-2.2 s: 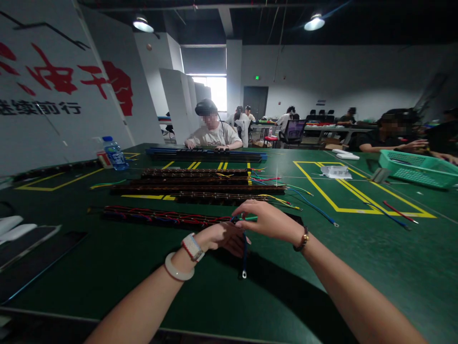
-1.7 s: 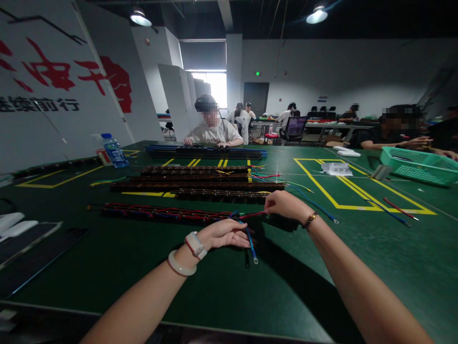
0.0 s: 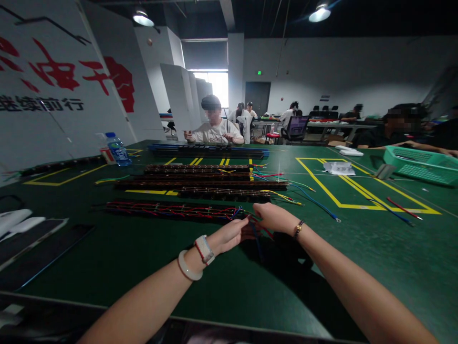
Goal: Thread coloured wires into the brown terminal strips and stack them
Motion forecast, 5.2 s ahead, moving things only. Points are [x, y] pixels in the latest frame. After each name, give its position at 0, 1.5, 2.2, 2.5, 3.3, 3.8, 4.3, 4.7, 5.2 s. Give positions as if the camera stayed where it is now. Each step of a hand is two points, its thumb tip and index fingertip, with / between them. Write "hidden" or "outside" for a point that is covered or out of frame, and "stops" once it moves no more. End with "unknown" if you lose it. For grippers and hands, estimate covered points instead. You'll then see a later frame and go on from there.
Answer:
left hand: [250, 218]/[259, 223] [253, 221]/[256, 225] [249, 219]/[250, 229] [249, 218]/[249, 227] [250, 223]/[252, 228] [251, 224]/[254, 229] [251, 223]/[252, 236] [252, 233]/[248, 246] [255, 232]/[261, 237]
right hand: [258, 224]/[258, 219] [260, 231]/[270, 235] [262, 208]/[266, 211] [263, 209]/[266, 209] [239, 200]/[245, 206] [227, 208]/[233, 207] [268, 216]/[262, 214] [273, 218]/[263, 215] [256, 227]/[251, 201]

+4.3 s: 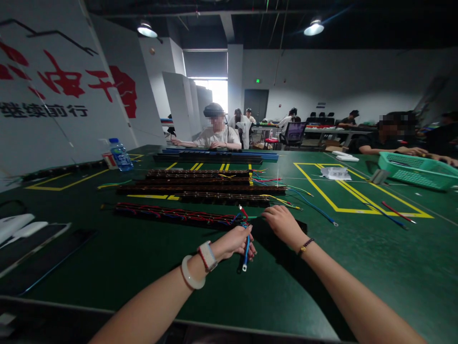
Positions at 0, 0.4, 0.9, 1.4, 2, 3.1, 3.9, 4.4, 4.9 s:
left hand: [251, 227]/[252, 240] [252, 237]/[248, 250] [255, 236]/[261, 240] [257, 232]/[263, 241] [256, 232]/[263, 236] [258, 225]/[266, 226] [262, 226]/[266, 231] [257, 226]/[261, 232] [256, 228]/[256, 238]
right hand: [267, 220]/[262, 218] [272, 222]/[263, 220] [256, 231]/[252, 205] [268, 214]/[267, 207] [268, 230]/[263, 224] [269, 241]/[265, 236] [271, 229]/[270, 232] [273, 222]/[278, 226] [268, 211]/[271, 213]

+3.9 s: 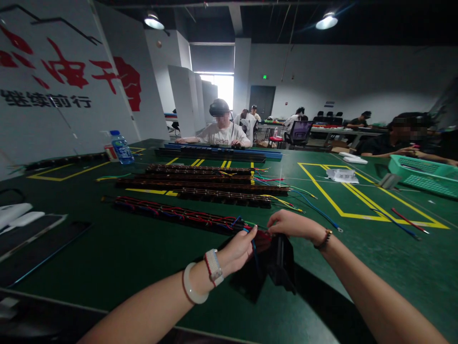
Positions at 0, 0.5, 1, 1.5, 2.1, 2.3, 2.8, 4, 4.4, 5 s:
terminal strip with red and blue wires: [181, 216] [181, 214] [182, 214] [183, 214] [182, 213] [182, 213] [177, 213] [181, 214] [180, 214] [190, 211]
left hand: [261, 228]/[266, 234] [256, 228]/[261, 234] [255, 229]/[254, 240] [256, 232]/[262, 236] [253, 229]/[256, 233] [253, 230]/[256, 234] [255, 231]/[257, 237] [244, 218]/[237, 228] [232, 206]/[233, 205] [221, 199]/[223, 193]
right hand: [271, 231]/[270, 235] [273, 224]/[278, 229] [269, 213]/[271, 214] [267, 245]/[254, 240] [256, 210]/[252, 211] [241, 205]/[242, 210] [276, 199]/[266, 201] [267, 230]/[262, 223] [253, 234]/[261, 225] [257, 220]/[260, 216]

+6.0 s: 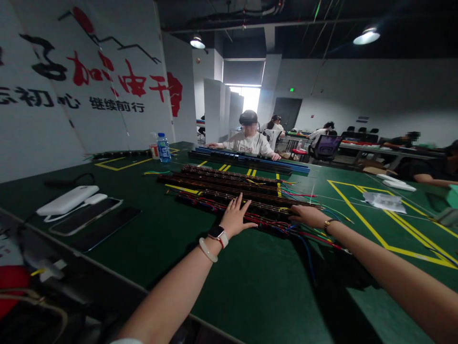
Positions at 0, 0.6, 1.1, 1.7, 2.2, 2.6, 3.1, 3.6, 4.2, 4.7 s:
terminal strip with red and blue wires: [229, 211] [218, 204] [214, 203] [209, 207] [210, 206] [212, 206] [217, 205] [221, 205] [252, 214] [301, 229]
bunch of brown wired terminal strips: [233, 190] [225, 188] [227, 186] [218, 189] [218, 187] [220, 187] [224, 187] [228, 187] [264, 196] [325, 211]
left hand: [257, 226]/[251, 200] [245, 215]/[235, 193] [231, 213]/[233, 192] [229, 212]/[225, 192] [231, 212]/[225, 193] [232, 213]/[227, 194] [235, 212]/[230, 193] [239, 213]/[234, 194] [267, 222]/[266, 203] [318, 246]/[320, 222]
right hand: [290, 218]/[293, 214] [252, 199]/[257, 198] [250, 175]/[257, 177] [230, 179]/[238, 177] [230, 183]/[238, 178] [233, 182]/[239, 178] [237, 181]/[243, 180] [241, 182]/[248, 182] [272, 191]/[278, 191] [330, 211]/[337, 215]

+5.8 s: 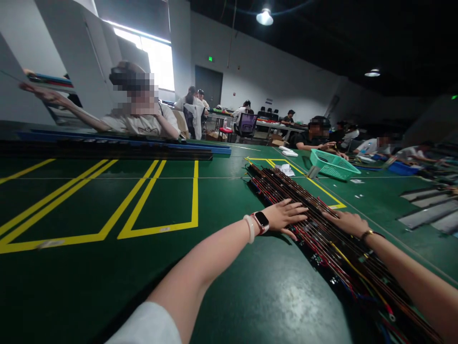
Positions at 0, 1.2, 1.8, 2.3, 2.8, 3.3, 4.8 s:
terminal strip with red and blue wires: [295, 234] [310, 241] [305, 248] [264, 265] [155, 290] [99, 267] outside
bunch of brown wired terminal strips: [321, 220] [336, 251] [312, 231] stops
left hand: [295, 238]/[305, 217] [173, 343]/[187, 311] outside/[189, 309] outside/[191, 318] outside outside [162, 297]/[168, 302]
right hand: [322, 213]/[331, 212] [336, 278]/[350, 282] [334, 300]/[350, 308] [310, 343]/[315, 325] [223, 330]/[238, 311] [163, 273]/[183, 255] [189, 277]/[183, 276]

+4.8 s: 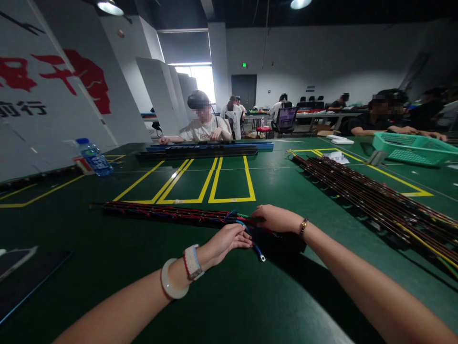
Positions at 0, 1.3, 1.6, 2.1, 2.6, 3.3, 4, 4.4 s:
left hand: [247, 227]/[249, 231] [247, 221]/[249, 226] [249, 222]/[252, 227] [247, 221]/[251, 231] [248, 221]/[250, 230] [250, 231]/[250, 232] [243, 225]/[248, 236] [245, 236]/[236, 249]
right hand: [259, 223]/[253, 224] [259, 224]/[265, 228] [262, 211]/[264, 211] [262, 210]/[255, 204] [264, 244]/[252, 237] [216, 195]/[219, 198] [270, 207]/[272, 207] [266, 212]/[272, 212]

